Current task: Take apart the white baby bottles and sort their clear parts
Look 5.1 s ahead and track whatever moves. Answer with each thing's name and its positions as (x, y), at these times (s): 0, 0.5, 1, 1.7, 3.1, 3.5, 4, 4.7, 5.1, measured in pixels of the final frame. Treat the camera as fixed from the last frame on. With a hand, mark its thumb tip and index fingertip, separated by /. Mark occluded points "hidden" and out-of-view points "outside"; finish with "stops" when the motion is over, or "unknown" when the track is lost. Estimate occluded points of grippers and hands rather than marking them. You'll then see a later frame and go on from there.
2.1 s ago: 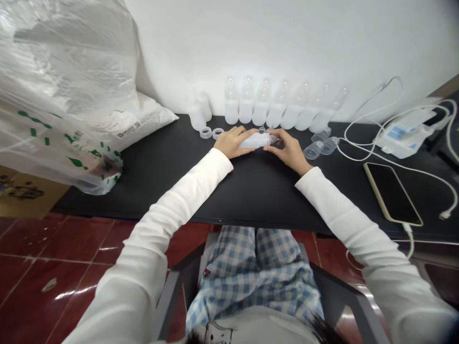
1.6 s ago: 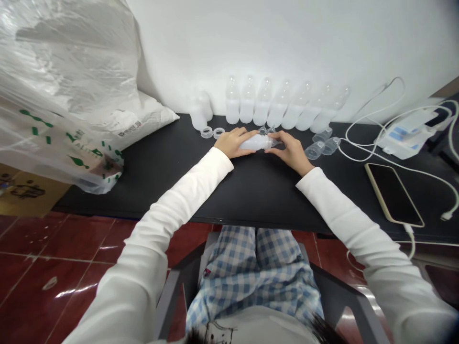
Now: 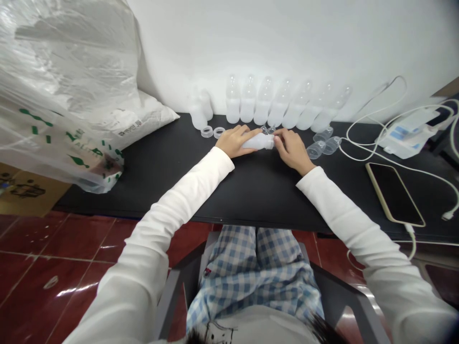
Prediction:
clear bottle cap: (313, 152) (313, 152) (313, 152) (313, 152) (313, 152) (313, 152) (305, 152) (297, 152) (299, 146)
left hand: (255, 148)/(259, 131) (254, 147)/(257, 130) (255, 150)/(260, 135) (255, 150)/(259, 133) (251, 142)/(260, 127) (252, 144)/(268, 125) (251, 140)/(258, 122) (250, 140)/(254, 122) (251, 141)/(255, 123)
right hand: (272, 138)/(270, 138) (265, 147)/(266, 135) (273, 137)/(271, 147) (263, 152)/(267, 144) (263, 149)/(265, 136) (266, 146)/(267, 131) (284, 132)/(279, 130) (293, 125)/(294, 139) (300, 121)/(299, 139)

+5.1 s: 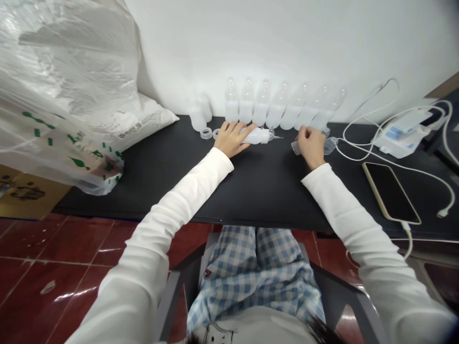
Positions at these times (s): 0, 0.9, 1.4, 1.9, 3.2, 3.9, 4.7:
white baby bottle: (254, 136) (259, 144) (261, 147) (264, 149) (219, 110) (218, 109) (221, 114)
screw collar with clear nipple: (269, 136) (274, 144) (274, 147) (277, 151) (218, 96) stops
clear bottle cap: (297, 147) (280, 143) (280, 147) (281, 152) (218, 91) stops
left hand: (249, 142)/(253, 125) (260, 151)/(261, 132) (258, 151)/(266, 135) (257, 152)/(271, 138) (228, 113)/(215, 100) (232, 111)/(219, 104) (231, 140)/(230, 135)
right hand: (298, 122)/(297, 140) (287, 130)/(280, 137) (281, 133)/(275, 137) (291, 124)/(275, 148) (279, 133)/(272, 142) (274, 137)/(272, 142) (273, 143)/(267, 132)

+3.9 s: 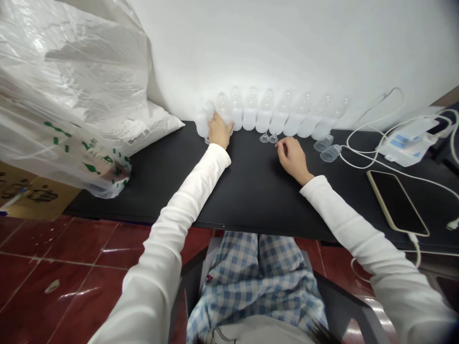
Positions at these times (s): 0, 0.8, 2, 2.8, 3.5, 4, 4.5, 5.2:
clear silicone nipple: (273, 139) (273, 140) (271, 149) (271, 148) (268, 152) stops
left hand: (236, 117)/(224, 110) (234, 146)/(234, 141) (256, 135)/(254, 142) (271, 148)/(270, 142) (268, 151)/(264, 144) (266, 152)/(262, 147) (268, 148)/(263, 147) (268, 149)/(263, 149)
right hand: (278, 143)/(276, 148) (276, 149)/(271, 138) (271, 147)/(270, 140) (265, 148)/(271, 144) (264, 150)/(270, 150) (263, 150)/(267, 149) (262, 148)/(265, 148) (262, 148)/(268, 150)

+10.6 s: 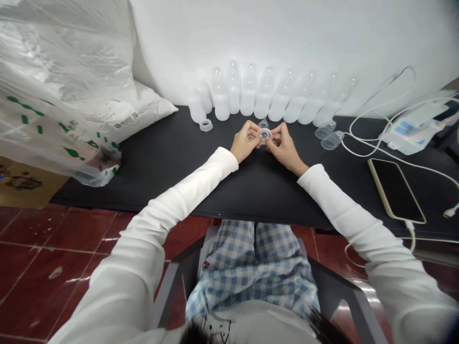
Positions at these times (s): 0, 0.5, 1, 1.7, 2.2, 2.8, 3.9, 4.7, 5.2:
translucent screw ring: (265, 135) (268, 135) (264, 134) (266, 132) (267, 132) (266, 130) (253, 129) (267, 134) (273, 130)
clear silicone nipple: (264, 138) (267, 138) (264, 139) (265, 139) (267, 135) (266, 137) (255, 131) (273, 134) (281, 130)
left hand: (267, 135)/(261, 131) (272, 137)/(261, 134) (269, 134)/(262, 132) (269, 132)/(263, 132) (271, 134)/(262, 131) (267, 131)/(264, 129) (264, 130)/(258, 126) (272, 137)/(266, 130) (204, 98)/(189, 97)
right hand: (263, 137)/(268, 134) (264, 136)/(272, 136) (265, 135)/(269, 135) (266, 131)/(268, 133) (266, 134)/(267, 131) (266, 133)/(267, 132) (277, 132)/(276, 127) (270, 132)/(274, 133) (274, 129)/(279, 126)

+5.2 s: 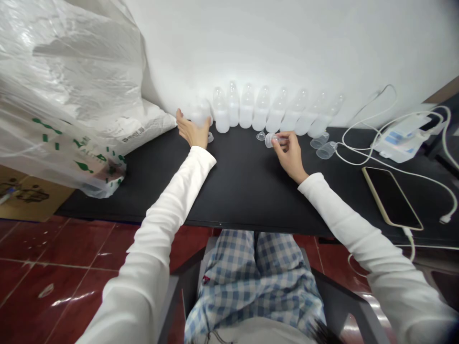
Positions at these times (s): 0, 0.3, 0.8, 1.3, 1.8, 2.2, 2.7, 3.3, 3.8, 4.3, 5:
translucent screw ring: (270, 140) (270, 140) (273, 140) (269, 142) (267, 145) (269, 149) (265, 145) (271, 153) (267, 145) stops
clear silicone nipple: (278, 140) (277, 140) (281, 140) (276, 142) (275, 145) (275, 149) (273, 144) (276, 153) (274, 146) stops
white baby bottle: (195, 117) (192, 111) (253, 143) (250, 145) (248, 147) (251, 150) (249, 146) (254, 152) (251, 146) stops
left hand: (205, 112)/(191, 111) (203, 109)/(186, 106) (250, 150)/(254, 131) (251, 153)/(254, 134) (251, 154)/(252, 141) (253, 158)/(257, 139) (251, 154)/(253, 135) (254, 159)/(259, 142) (251, 155)/(255, 135) stops
right hand: (271, 140)/(275, 137) (271, 140)/(275, 137) (277, 140)/(276, 133) (272, 147)/(271, 136) (271, 148)/(271, 141) (273, 139)/(274, 153) (264, 155)/(265, 137) (274, 142)/(270, 149) (264, 155)/(265, 140) (265, 152)/(265, 145) (263, 154)/(265, 139)

